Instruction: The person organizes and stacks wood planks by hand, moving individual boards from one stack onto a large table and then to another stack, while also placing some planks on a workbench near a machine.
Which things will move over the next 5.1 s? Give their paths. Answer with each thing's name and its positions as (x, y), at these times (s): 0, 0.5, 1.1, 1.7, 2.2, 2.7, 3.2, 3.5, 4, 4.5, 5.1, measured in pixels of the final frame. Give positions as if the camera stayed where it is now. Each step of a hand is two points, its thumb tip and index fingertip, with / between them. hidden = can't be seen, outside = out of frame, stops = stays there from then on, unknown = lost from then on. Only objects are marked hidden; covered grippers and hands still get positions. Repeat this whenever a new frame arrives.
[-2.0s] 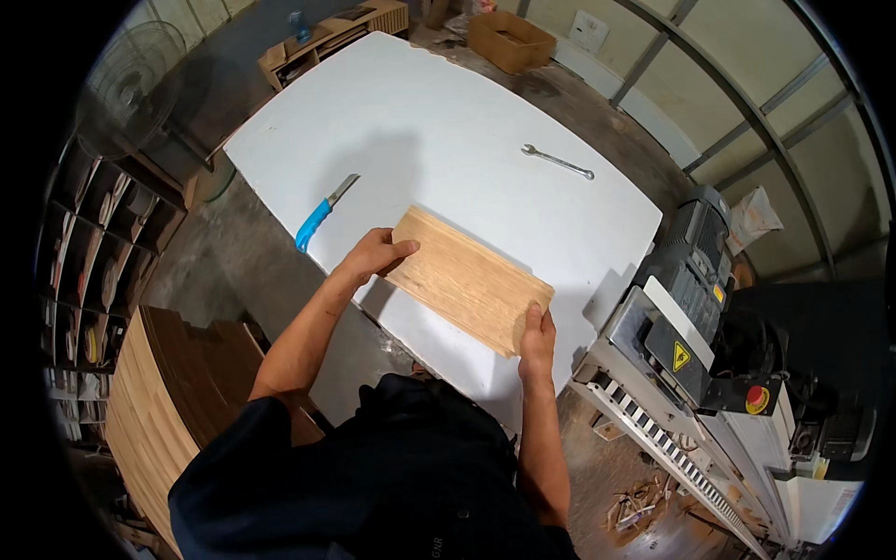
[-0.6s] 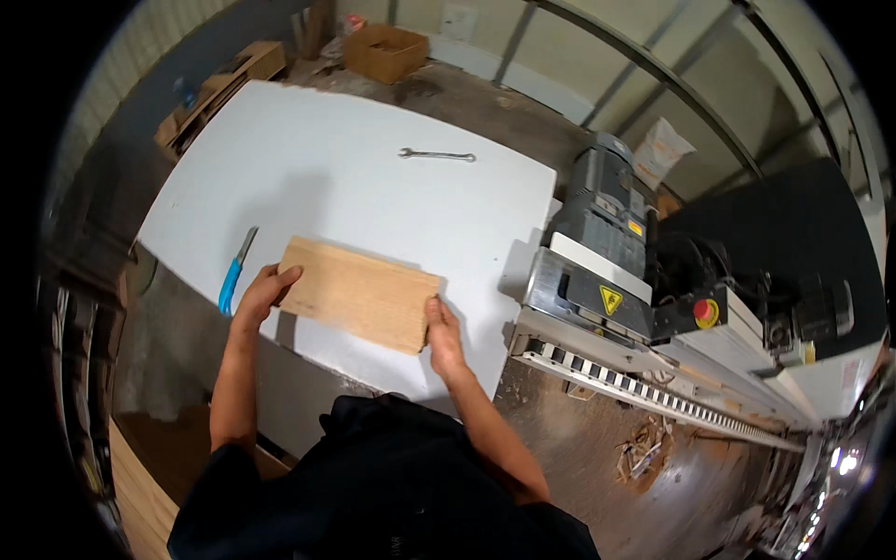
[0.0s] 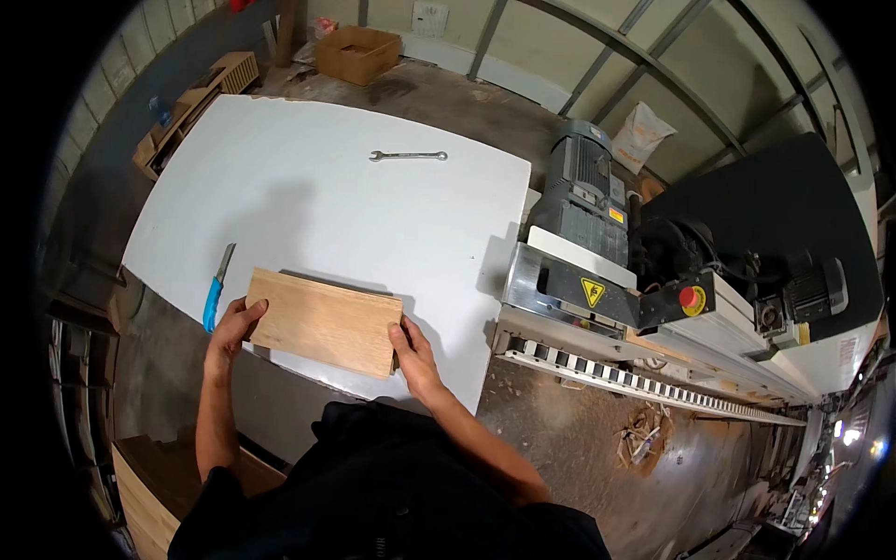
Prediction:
stack of short wood planks: (323, 322) (328, 323) (315, 320) (315, 320) (315, 320) (334, 317) (334, 318) (337, 315) (341, 319) (332, 325) (326, 325)
short light wood plank: hidden (598, 323) (537, 276) (471, 304) (336, 313) (327, 317) (328, 319) (335, 313) (336, 317) (330, 328) (325, 328)
left hand: (266, 297)/(268, 305) (269, 299)/(245, 274) (310, 297)/(284, 272) (418, 322)/(414, 295) (273, 315)/(275, 298) (281, 302)/(273, 314) (286, 300)/(275, 316) unknown
right hand: (393, 325)/(397, 315) (472, 318)/(462, 316) (527, 295)/(504, 294) (440, 341)/(435, 332) (440, 343)/(437, 339) (404, 325)/(404, 331) (403, 327)/(399, 319) (401, 324)/(400, 317) (420, 325)/(410, 320) (500, 307)/(482, 313) (546, 293)/(509, 296)

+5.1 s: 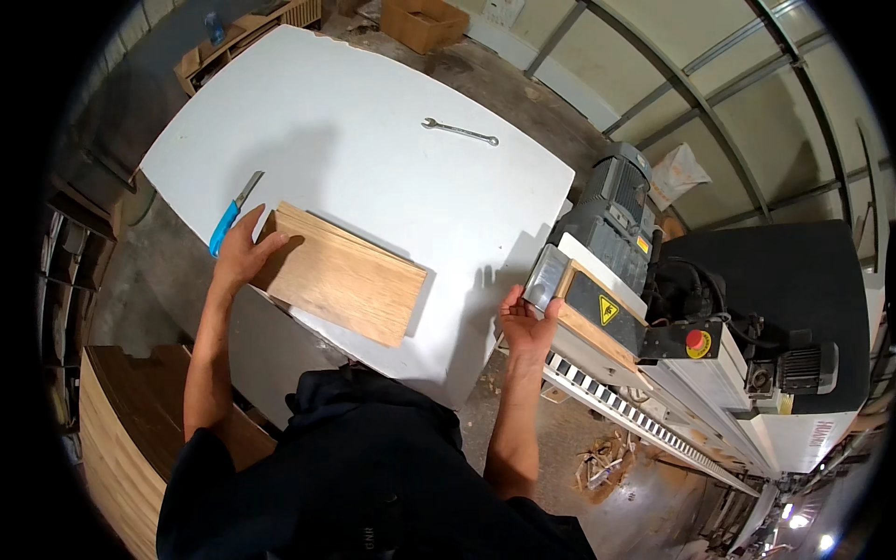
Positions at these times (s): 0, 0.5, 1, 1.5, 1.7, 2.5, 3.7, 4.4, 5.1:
stack of short wood planks: (339, 276) (320, 277) (320, 277) (320, 277) (320, 277) (338, 274) (336, 237) (343, 248) (287, 267)
short light wood plank: (588, 325) (541, 276) (466, 332) (337, 301) (330, 281) (328, 286) hidden hidden hidden
left hand: (285, 237)/(262, 207) (396, 280)/(391, 252) (433, 326)/(423, 311) (263, 284)/(273, 267) (265, 251)/(274, 241) (296, 249)/(308, 238) (232, 248)/(283, 201) (263, 275)/(288, 194) (193, 312)/(193, 242)
right hand: (564, 300)/(526, 294) (522, 282)/(506, 274) (455, 357)/(434, 358) (451, 328)/(445, 326) (418, 324)/(423, 326) (404, 289)/(414, 290) (460, 317)/(459, 255) (439, 327)/(452, 286) (430, 301)/(446, 275)

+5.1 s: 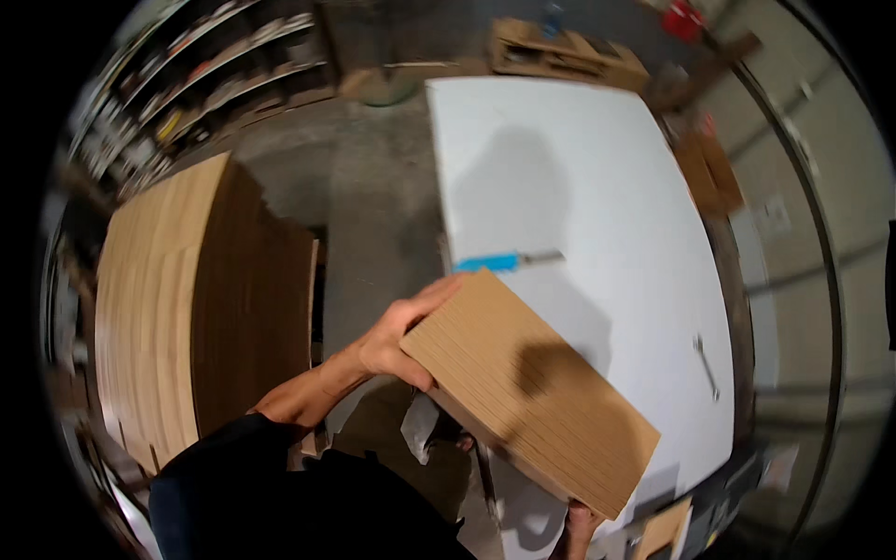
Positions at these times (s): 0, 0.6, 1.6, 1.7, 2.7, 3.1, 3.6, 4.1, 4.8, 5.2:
stack of short wood planks: (529, 392) (313, 252) (229, 101) (224, 103) (129, 177) (118, 207) (119, 222) stops
left hand: (431, 391)/(474, 288) (251, 215)/(273, 228) (186, 116)/(200, 126) (183, 116)/(197, 126) (130, 194)/(142, 200) (121, 218)/(135, 225) (122, 229)/(134, 234) stops
right hand: (583, 491)/(603, 470) (388, 199)/(417, 209) (241, 67)/(249, 74) (236, 69)/(244, 76) (114, 183)/(127, 187) (103, 222)/(117, 227) (106, 238)/(121, 243) stops

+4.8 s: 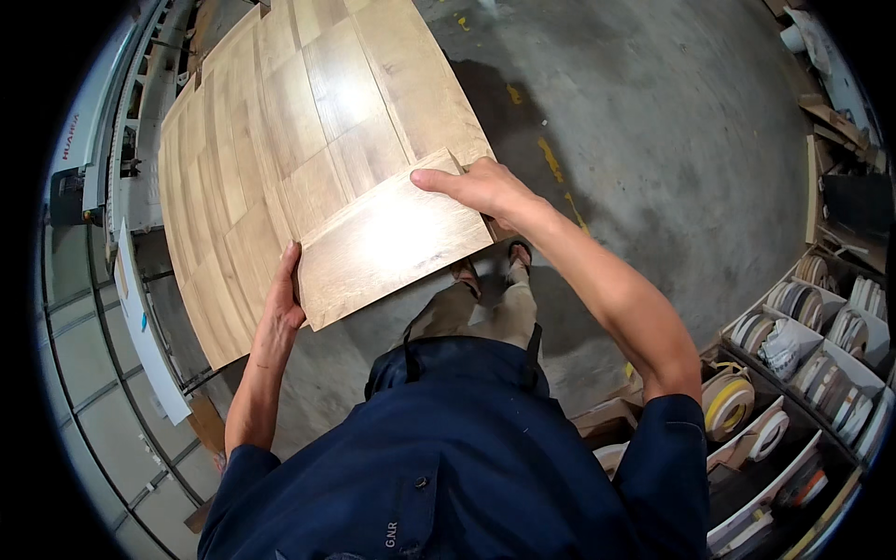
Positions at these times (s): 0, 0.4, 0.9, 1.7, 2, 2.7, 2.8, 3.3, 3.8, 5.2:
stack of short wood planks: (392, 241) (387, 241) (384, 225) (376, 233) (374, 243) (365, 248) (364, 250) (370, 246) (373, 262) hidden
left hand: (296, 244)/(319, 244) (288, 250)/(312, 247) (345, 309)/(329, 291) (355, 285)/(345, 280) (355, 287)/(346, 278) (351, 285)/(342, 272) (352, 285)/(344, 278) (352, 283)/(345, 268) (351, 293)/(332, 280) (268, 430)/(286, 422)
right hand: (420, 182)/(461, 196) (430, 165)/(457, 187) (531, 203)/(524, 178) (501, 215)/(489, 188) (501, 214)/(486, 192) (499, 215)/(486, 203) (501, 216)/(487, 204) (500, 216)/(490, 203) (502, 217)/(498, 197) (273, 390)/(274, 383)

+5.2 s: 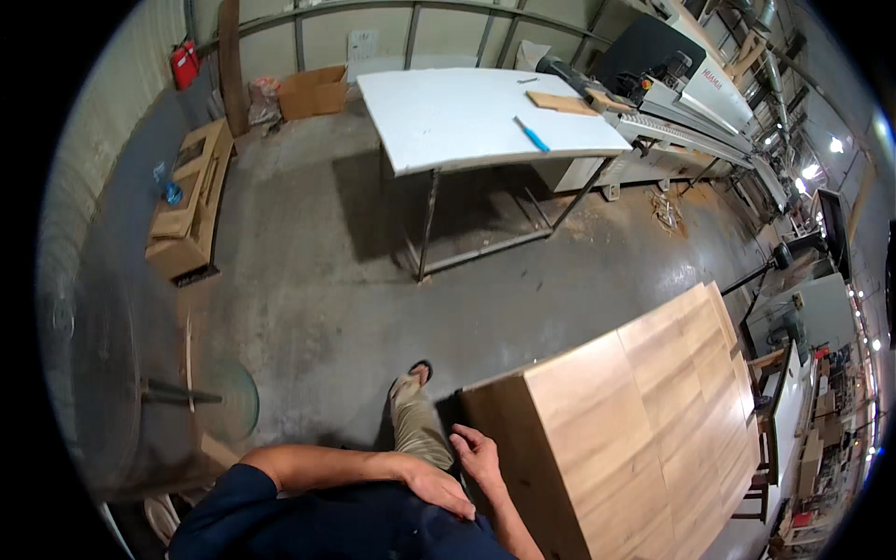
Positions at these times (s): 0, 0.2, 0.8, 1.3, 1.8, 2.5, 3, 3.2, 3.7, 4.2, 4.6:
pair of light wood planks: (563, 104) (563, 104) (563, 104) (566, 109) (603, 156) (615, 482) (611, 539) (613, 541) (595, 464) (587, 476) (588, 468)
left hand: (468, 509)/(465, 518) (475, 404)/(465, 421) (547, 140)/(542, 123) (557, 124)/(560, 106) (572, 163)/(589, 157) (572, 462)/(622, 474) (573, 510)/(619, 518) (571, 509)/(616, 515) (547, 436)/(604, 425) (539, 445)/(592, 447) (539, 455)/(595, 456)
right hand: (455, 437)/(457, 428) (463, 347)/(465, 341) (553, 283)/(555, 289) (538, 284)/(539, 294) (519, 297)/(519, 308) (336, 446)/(338, 451) (365, 518)/(367, 518) (377, 551)/(377, 548) outside outside outside

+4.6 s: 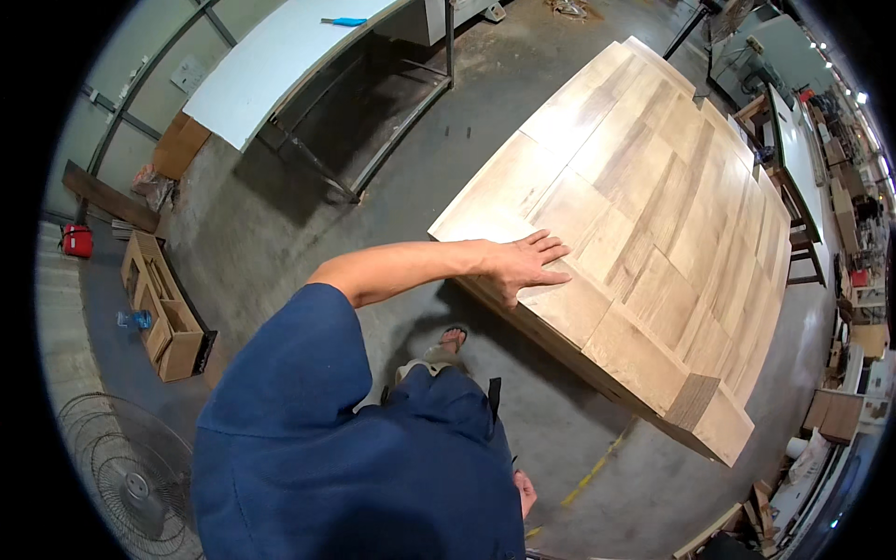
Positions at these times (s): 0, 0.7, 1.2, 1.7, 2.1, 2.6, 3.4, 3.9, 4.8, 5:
pair of light wood planks: (557, 297) (546, 305) (552, 302) (565, 306) (579, 311) (595, 326) (592, 324) (588, 315) (579, 311) (577, 312)
left hand: (509, 303)/(572, 276) (468, 264)/(485, 236) unknown
right hand: (521, 474)/(514, 473) (587, 387)/(606, 373) (570, 353)/(604, 310) (574, 347)/(610, 293) (571, 357)/(616, 300) (598, 369)/(630, 313) (597, 367)/(629, 313) (628, 426)/(625, 421) (655, 423)/(657, 403) (660, 421)/(663, 403)

